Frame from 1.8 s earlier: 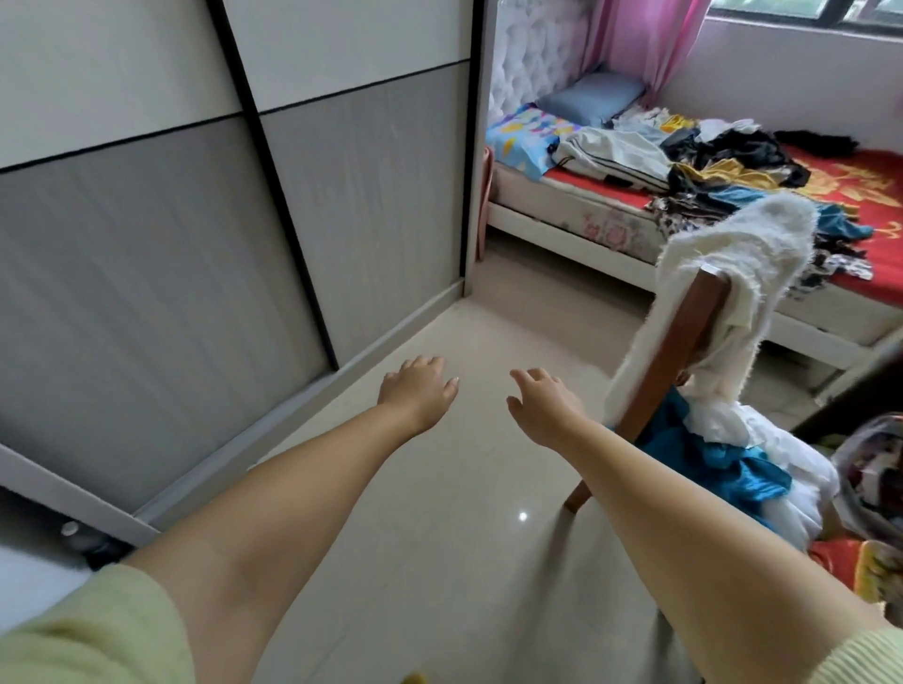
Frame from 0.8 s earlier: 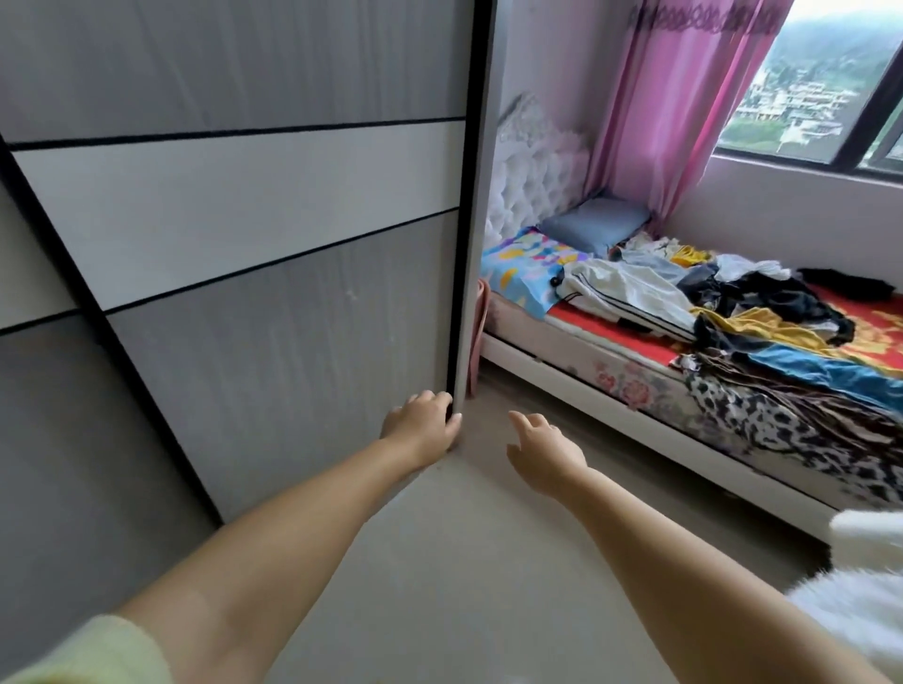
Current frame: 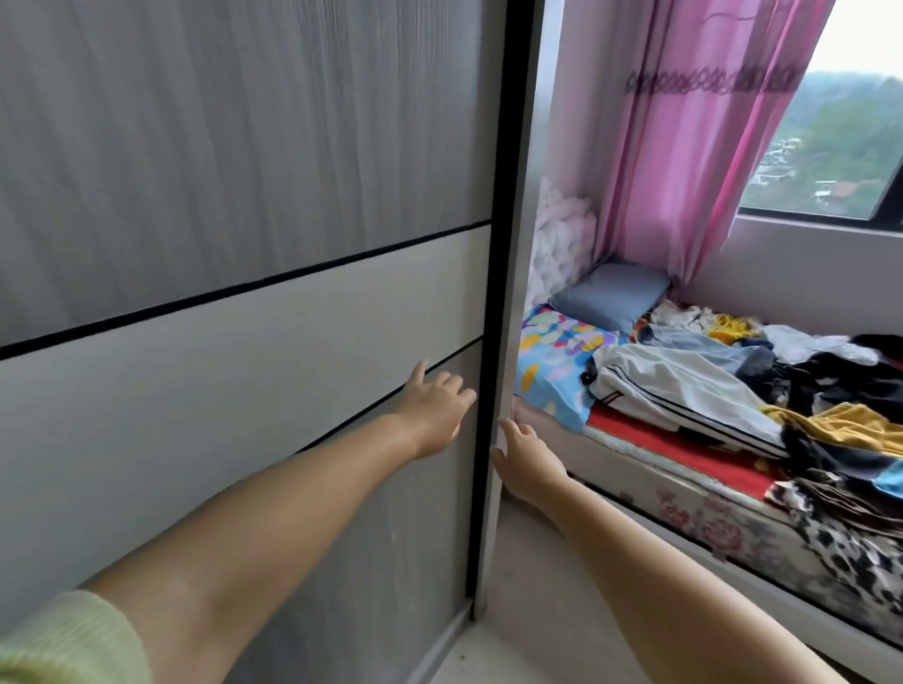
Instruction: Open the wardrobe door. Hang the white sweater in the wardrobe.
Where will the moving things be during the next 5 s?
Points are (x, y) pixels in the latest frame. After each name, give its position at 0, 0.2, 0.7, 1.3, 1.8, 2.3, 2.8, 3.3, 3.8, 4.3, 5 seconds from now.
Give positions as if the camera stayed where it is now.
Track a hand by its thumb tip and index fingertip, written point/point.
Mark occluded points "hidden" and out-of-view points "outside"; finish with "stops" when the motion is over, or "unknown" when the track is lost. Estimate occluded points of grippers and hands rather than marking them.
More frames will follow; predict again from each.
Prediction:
grey sliding wardrobe door: (282, 353) (282, 353) (306, 327) (248, 349) (60, 431) outside outside hidden hidden outside hidden
left hand: (458, 413)/(466, 388) (459, 345)/(478, 327) (480, 297)/(496, 278) (441, 324)/(466, 291) (334, 374)/(362, 337) (154, 485)/(163, 456) outside outside outside (162, 509)/(164, 483) (668, 498)/(666, 483)
right hand: (492, 441)/(500, 413) (482, 372)/(494, 347) (466, 325)/(492, 312) (432, 344)/(458, 323) (348, 400)/(352, 383) (191, 512)/(199, 505) outside/(7, 615) outside outside (235, 497)/(238, 486) (727, 527)/(720, 508)

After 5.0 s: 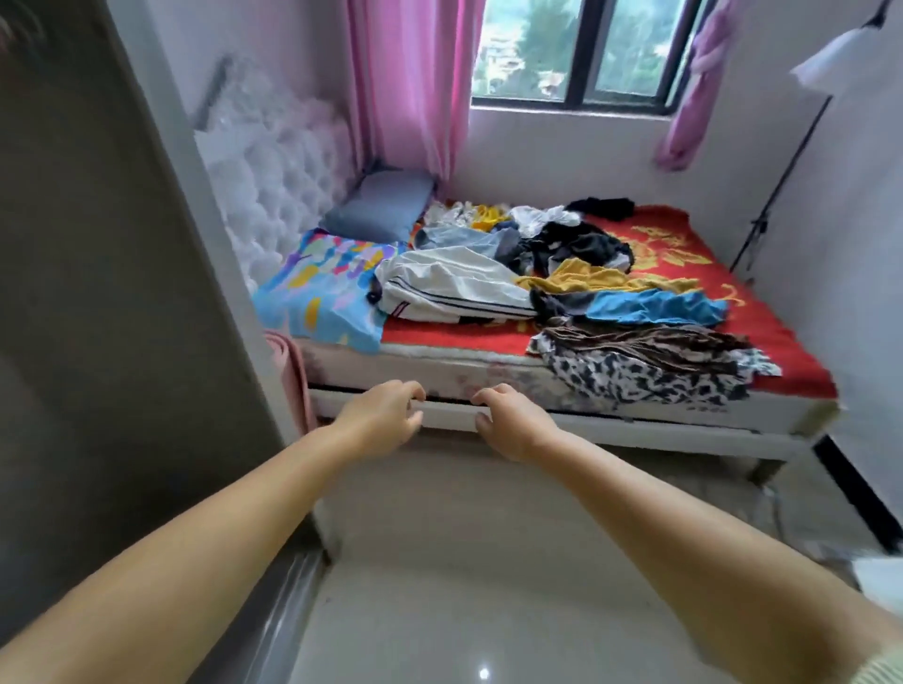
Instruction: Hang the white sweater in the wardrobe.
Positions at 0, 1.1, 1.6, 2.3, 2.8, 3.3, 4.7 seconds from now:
fluffy white sweater: hidden outside outside outside (618, 519) (517, 469) (409, 385)
left hand: (424, 407)/(424, 392) outside outside outside (617, 431)/(624, 438) (503, 398)/(499, 425) (362, 349)/(359, 344)
right hand: (477, 411)/(473, 395) outside outside outside (674, 427)/(654, 413) (595, 355)/(610, 365) (411, 272)/(406, 278)

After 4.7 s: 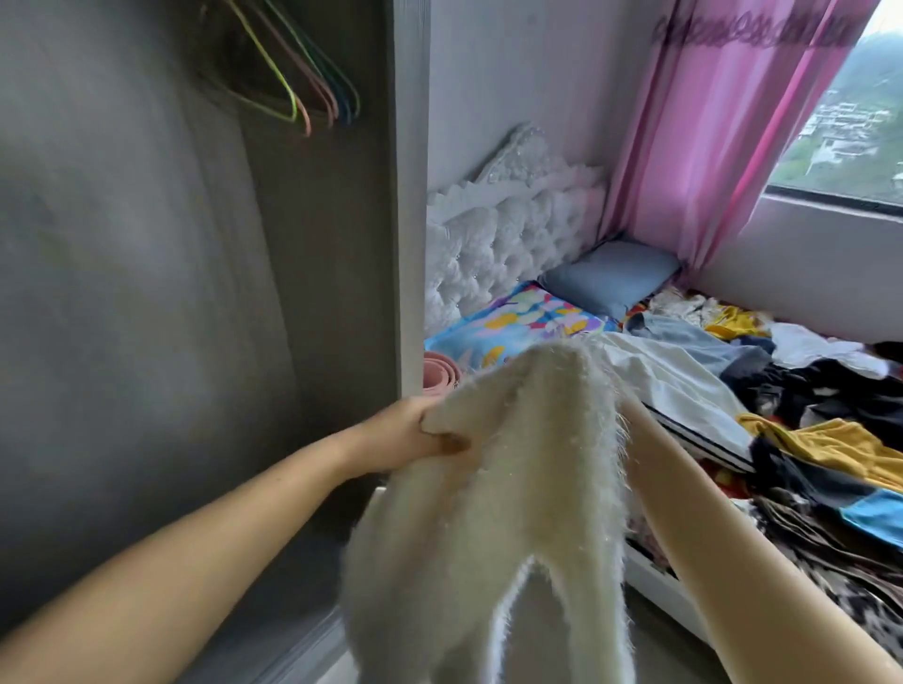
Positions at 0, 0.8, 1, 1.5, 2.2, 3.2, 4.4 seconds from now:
fluffy white sweater: (501, 501) (451, 496) (445, 517) (434, 514) (431, 492) (195, 327) (270, 458)
lime green hanger: (257, 71) (257, 71) (257, 71) (257, 71) (257, 71) (226, 58) (291, 182)
left hand: (461, 442)/(462, 434) (414, 411)/(421, 410) (417, 378)/(437, 370) (432, 424)/(419, 434) (344, 352)/(354, 345) (175, 168)/(168, 167) (253, 319)/(253, 325)
right hand: (553, 381)/(538, 390) (496, 384)/(489, 354) (439, 422)/(444, 363) (487, 381)/(460, 341) (475, 422)/(436, 378) (283, 63)/(274, 34) (344, 182)/(310, 190)

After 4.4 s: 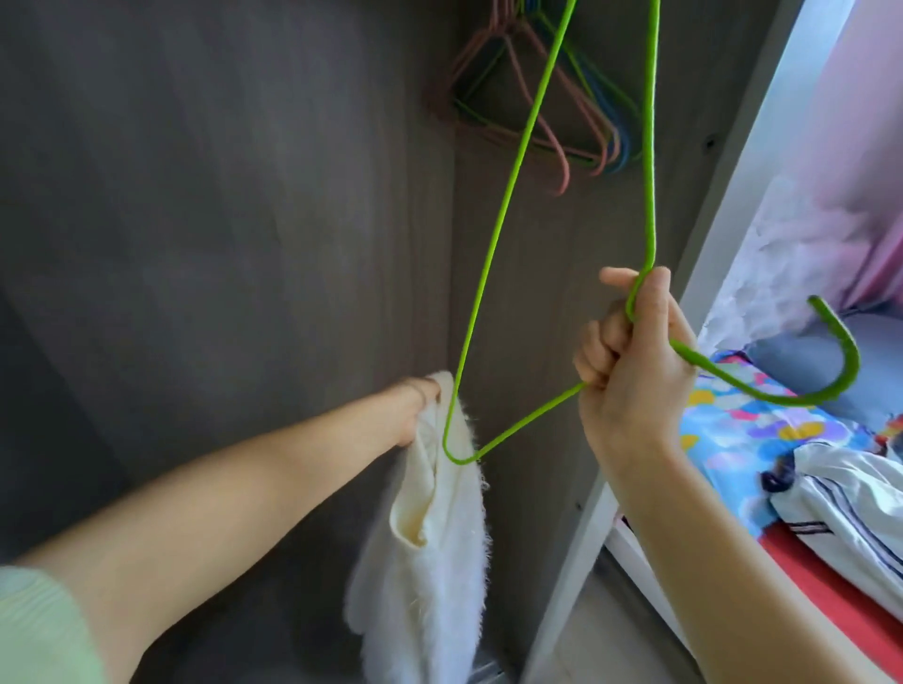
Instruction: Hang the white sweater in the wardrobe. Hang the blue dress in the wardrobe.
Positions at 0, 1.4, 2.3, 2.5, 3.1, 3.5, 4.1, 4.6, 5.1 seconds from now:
fluffy white sweater: (423, 557) (539, 678) (394, 527) (273, 496) outside outside outside hidden hidden
lime green hanger: (578, 268) (548, 518) (278, 277) (29, 199) outside outside outside hidden hidden
left hand: (441, 391)/(442, 403) (434, 435)/(440, 431) (243, 313)/(220, 306) (238, 217)/(217, 252) outside outside (294, 256)/(295, 205) (729, 582)/(741, 529) outside
right hand: (649, 269)/(601, 280) (515, 495)/(516, 540) (472, 379)/(485, 422) (306, 337)/(318, 387) outside outside (357, 286)/(379, 262) (834, 646)/(844, 598) outside

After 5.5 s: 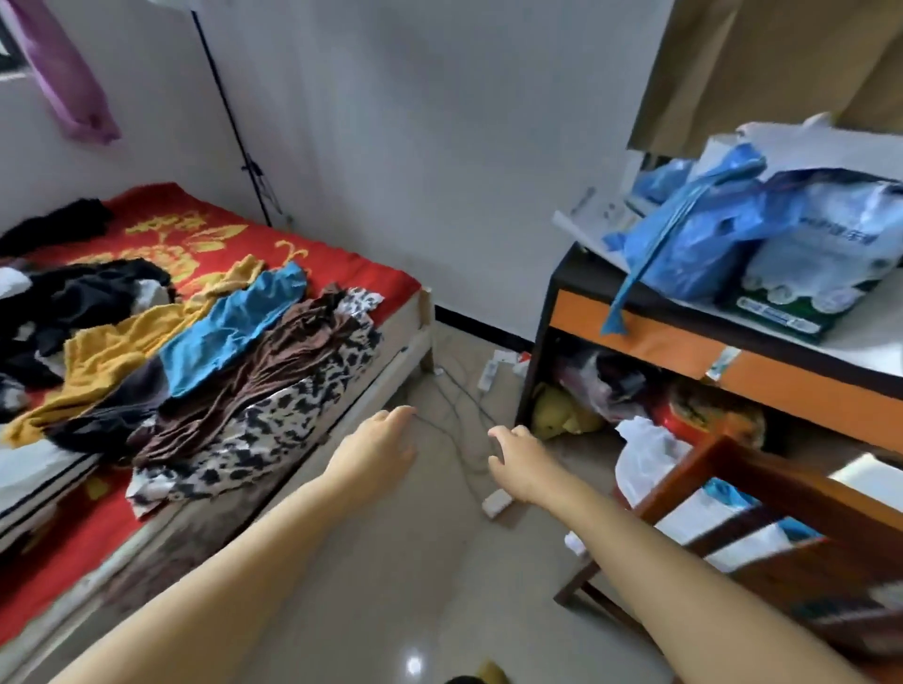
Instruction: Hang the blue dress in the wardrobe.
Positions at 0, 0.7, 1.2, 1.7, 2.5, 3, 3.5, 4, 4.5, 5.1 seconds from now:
blue dress: (741, 501) (741, 501) (741, 501) (741, 501) outside outside outside (861, 253) (658, 261) (433, 318)
thin white garment: (677, 494) (677, 494) (677, 494) (677, 494) (780, 494) (716, 429) (687, 454) (687, 454) (687, 454) hidden
left hand: (412, 439)/(414, 403) (566, 348)/(580, 342) (646, 411)/(660, 413) (699, 506)/(718, 491) (754, 505)/(776, 492) (786, 416)/(783, 424) (901, 321)/outside (881, 175)/(883, 168) (637, 113)/(636, 108) (263, 237)/(277, 241)
right hand: (491, 454)/(489, 435) (612, 395)/(621, 396) (682, 435)/(703, 447) (784, 544)/(856, 570) outside outside outside outside (793, 114)/(785, 106) (478, 170)/(475, 185)

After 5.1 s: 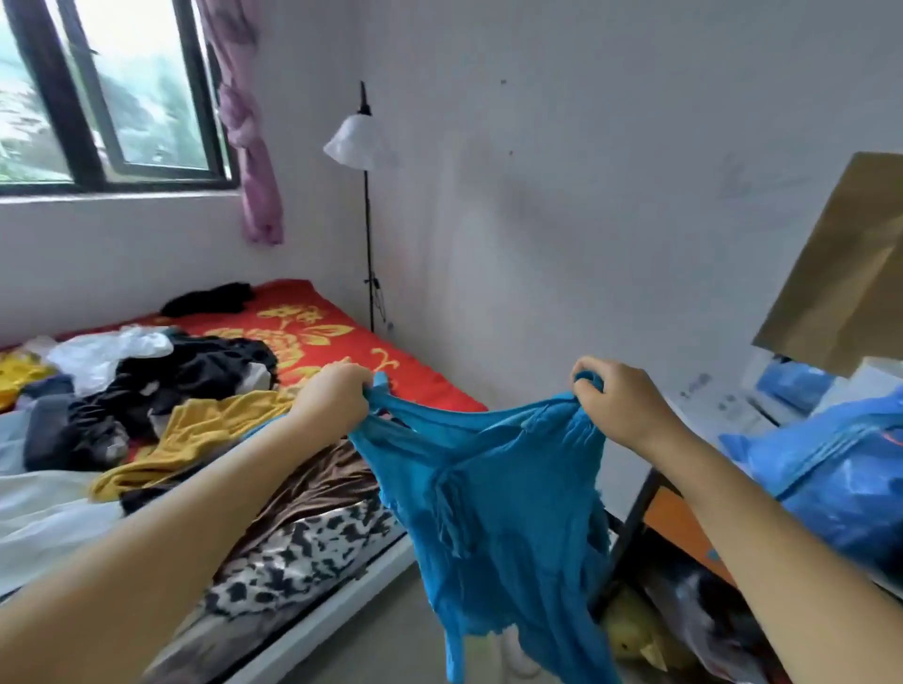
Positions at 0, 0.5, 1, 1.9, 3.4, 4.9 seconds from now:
blue dress: (501, 515) outside hidden hidden hidden hidden
left hand: (348, 397)/(361, 403) outside unknown
right hand: (585, 381)/(579, 397) (231, 569)/(197, 556) unknown

